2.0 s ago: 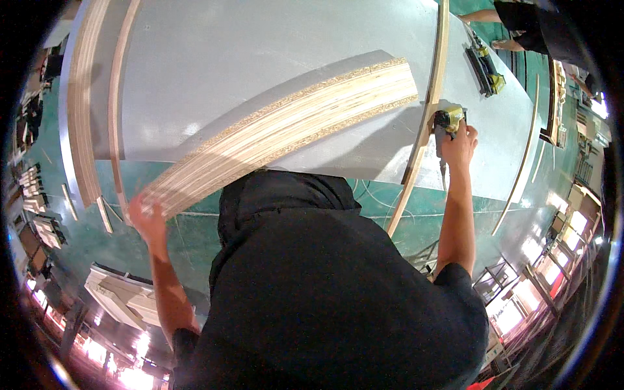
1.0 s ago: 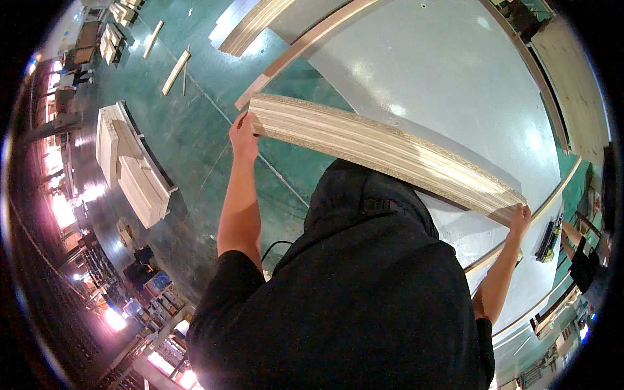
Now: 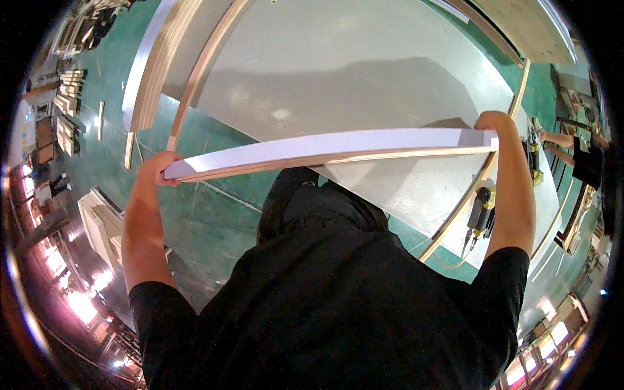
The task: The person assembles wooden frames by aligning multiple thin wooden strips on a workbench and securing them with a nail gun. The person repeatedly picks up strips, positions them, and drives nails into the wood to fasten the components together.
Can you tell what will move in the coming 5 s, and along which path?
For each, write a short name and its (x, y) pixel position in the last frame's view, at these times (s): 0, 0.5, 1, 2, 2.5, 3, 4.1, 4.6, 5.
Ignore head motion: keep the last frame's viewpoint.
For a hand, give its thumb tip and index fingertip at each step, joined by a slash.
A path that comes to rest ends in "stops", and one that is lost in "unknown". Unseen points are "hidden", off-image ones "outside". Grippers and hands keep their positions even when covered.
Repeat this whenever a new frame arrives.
stack of plywood strips: (336, 148) (336, 128) (322, 125) (341, 126) (318, 128) (278, 134) (249, 136) (247, 134) (248, 145)
yellow and black nail gun: (482, 209) (482, 209) (482, 209) (485, 201) (490, 206) (255, 186) (166, 183) (170, 175) (163, 159)
left hand: (181, 156)/(182, 165) (178, 147)/(176, 156) (223, 163)/(214, 119) (191, 158)/(190, 152) (194, 155)/(195, 152) (202, 150)/(201, 146) (224, 147)/(228, 130) (223, 163)/(228, 131) (222, 165)/(228, 138)
right hand: (480, 133)/(483, 131) (480, 105)/(484, 104) (416, 146)/(401, 97) (478, 209)/(492, 202) (490, 201)/(490, 203) (328, 193)/(333, 167) (239, 179)/(235, 163) (247, 168)/(240, 151) (242, 148)/(236, 128)

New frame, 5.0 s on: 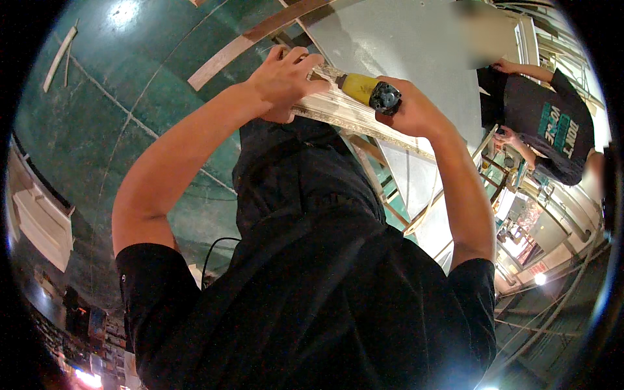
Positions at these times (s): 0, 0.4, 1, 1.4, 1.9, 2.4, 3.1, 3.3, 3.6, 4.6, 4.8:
stack of plywood strips: (359, 109) (358, 109) (389, 119) (397, 127) (395, 124) (385, 120) (400, 127) (415, 134) stops
yellow and black nail gun: (371, 93) (370, 84) (416, 150) (402, 162) (406, 162) (424, 132) (432, 147) (446, 169) (446, 173) (442, 171) (451, 158)
left hand: (284, 111)/(327, 86) (284, 109)/(326, 86) (340, 133)/(375, 105) (385, 142)/(412, 128) (383, 143)/(412, 129) (389, 146)/(414, 130) (384, 141)/(411, 128) (381, 140)/(409, 125) (374, 134)/(402, 121) stops
right hand: (378, 117)/(371, 91) (377, 111)/(368, 82) (431, 165)/(429, 148) (434, 174)/(431, 159) (436, 175)/(430, 158) (444, 151)/(441, 133) (451, 167)/(449, 149) (461, 181)/(460, 171) (464, 182)/(462, 174) (463, 184)/(462, 174) (468, 175)/(467, 160)

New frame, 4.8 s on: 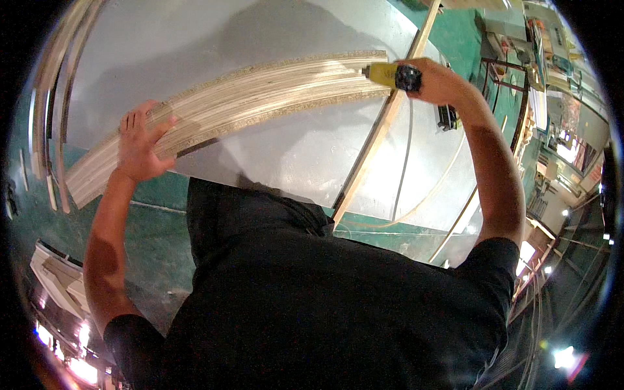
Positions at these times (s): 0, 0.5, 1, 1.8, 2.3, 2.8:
stack of plywood strips: (236, 99) (239, 100) (205, 111) (224, 95) (244, 96) (322, 149)
yellow and black nail gun: (394, 76) (394, 60) (398, 81) (297, 153) (289, 143) (289, 143)
left hand: (164, 154)/(173, 117) (167, 152)/(177, 115) (180, 151)/(186, 114) (149, 163)/(159, 117) (125, 182)/(132, 134) (172, 202)/(195, 163)
right hand: (406, 91)/(389, 66) (408, 76)/(391, 53) (401, 92)/(395, 70) (285, 180)/(300, 150) (245, 162)/(275, 133) (326, 176)/(312, 142)

